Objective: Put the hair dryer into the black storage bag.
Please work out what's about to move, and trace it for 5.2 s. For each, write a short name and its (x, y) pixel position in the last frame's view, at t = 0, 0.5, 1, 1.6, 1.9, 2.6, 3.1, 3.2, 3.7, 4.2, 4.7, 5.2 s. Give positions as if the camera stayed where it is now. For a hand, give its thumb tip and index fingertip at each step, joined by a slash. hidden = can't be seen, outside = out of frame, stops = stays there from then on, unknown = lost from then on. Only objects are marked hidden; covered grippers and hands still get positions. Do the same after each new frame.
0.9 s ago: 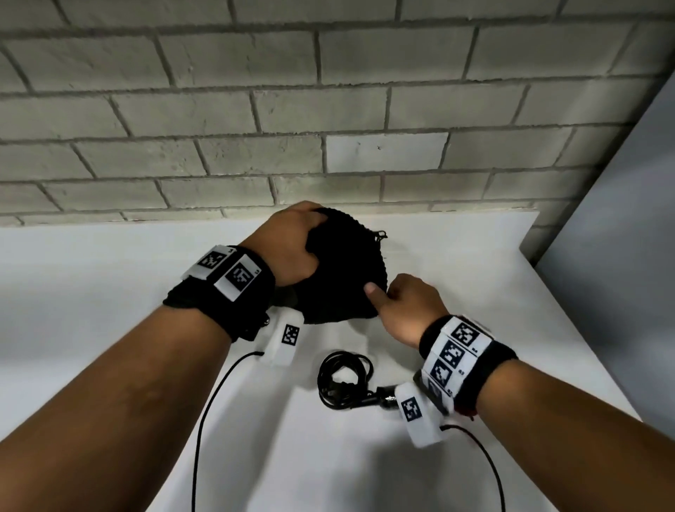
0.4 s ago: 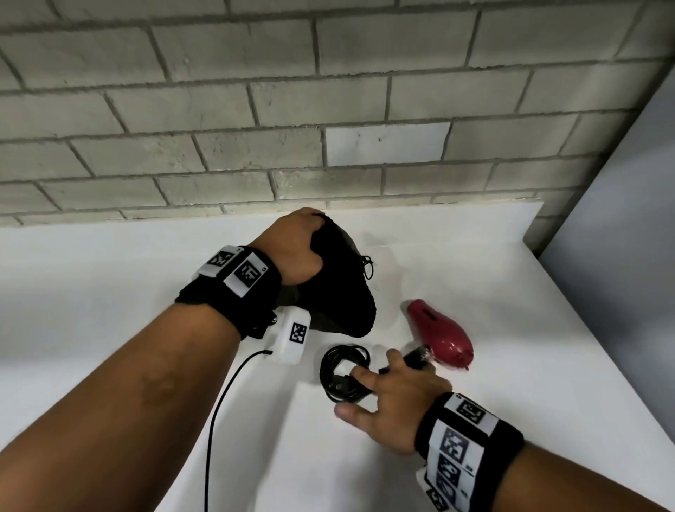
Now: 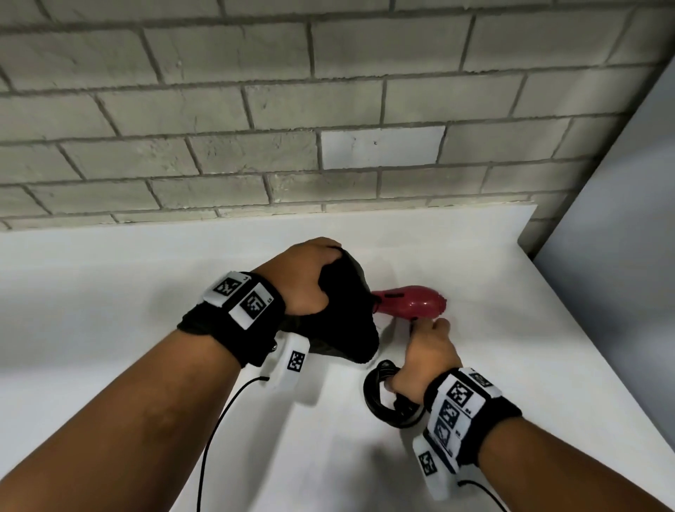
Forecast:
black drawstring storage bag: (343, 309) (339, 316) (334, 278) (339, 296) (349, 289) (378, 274) (389, 279) (387, 277) (381, 285) (407, 278) (486, 241) (559, 292)
red hair dryer with coiled black cord: (413, 306) (432, 285) (368, 352) (412, 373) (406, 365) (402, 337) hidden hidden hidden hidden hidden hidden
left hand: (320, 294)/(344, 267) (318, 321)/(342, 274) (353, 349)/(385, 289) (379, 390)/(420, 308) (384, 366)/(414, 325) (365, 361)/(381, 331) (372, 376)/(403, 344) (360, 370)/(391, 337) (290, 364)/(305, 360) (341, 284)/(327, 284) (418, 190)/(399, 196) (487, 214)/(472, 222)
right hand: (392, 378)/(417, 334) (436, 352)/(433, 345) (462, 439)/(414, 405) (403, 348)/(395, 356) (402, 346)/(394, 348) (410, 323)/(399, 319) (373, 328)/(356, 328) (378, 324)/(363, 331) (474, 319)/(462, 317) (475, 247)/(479, 260) (611, 180)/(615, 194) (621, 202)/(641, 206)

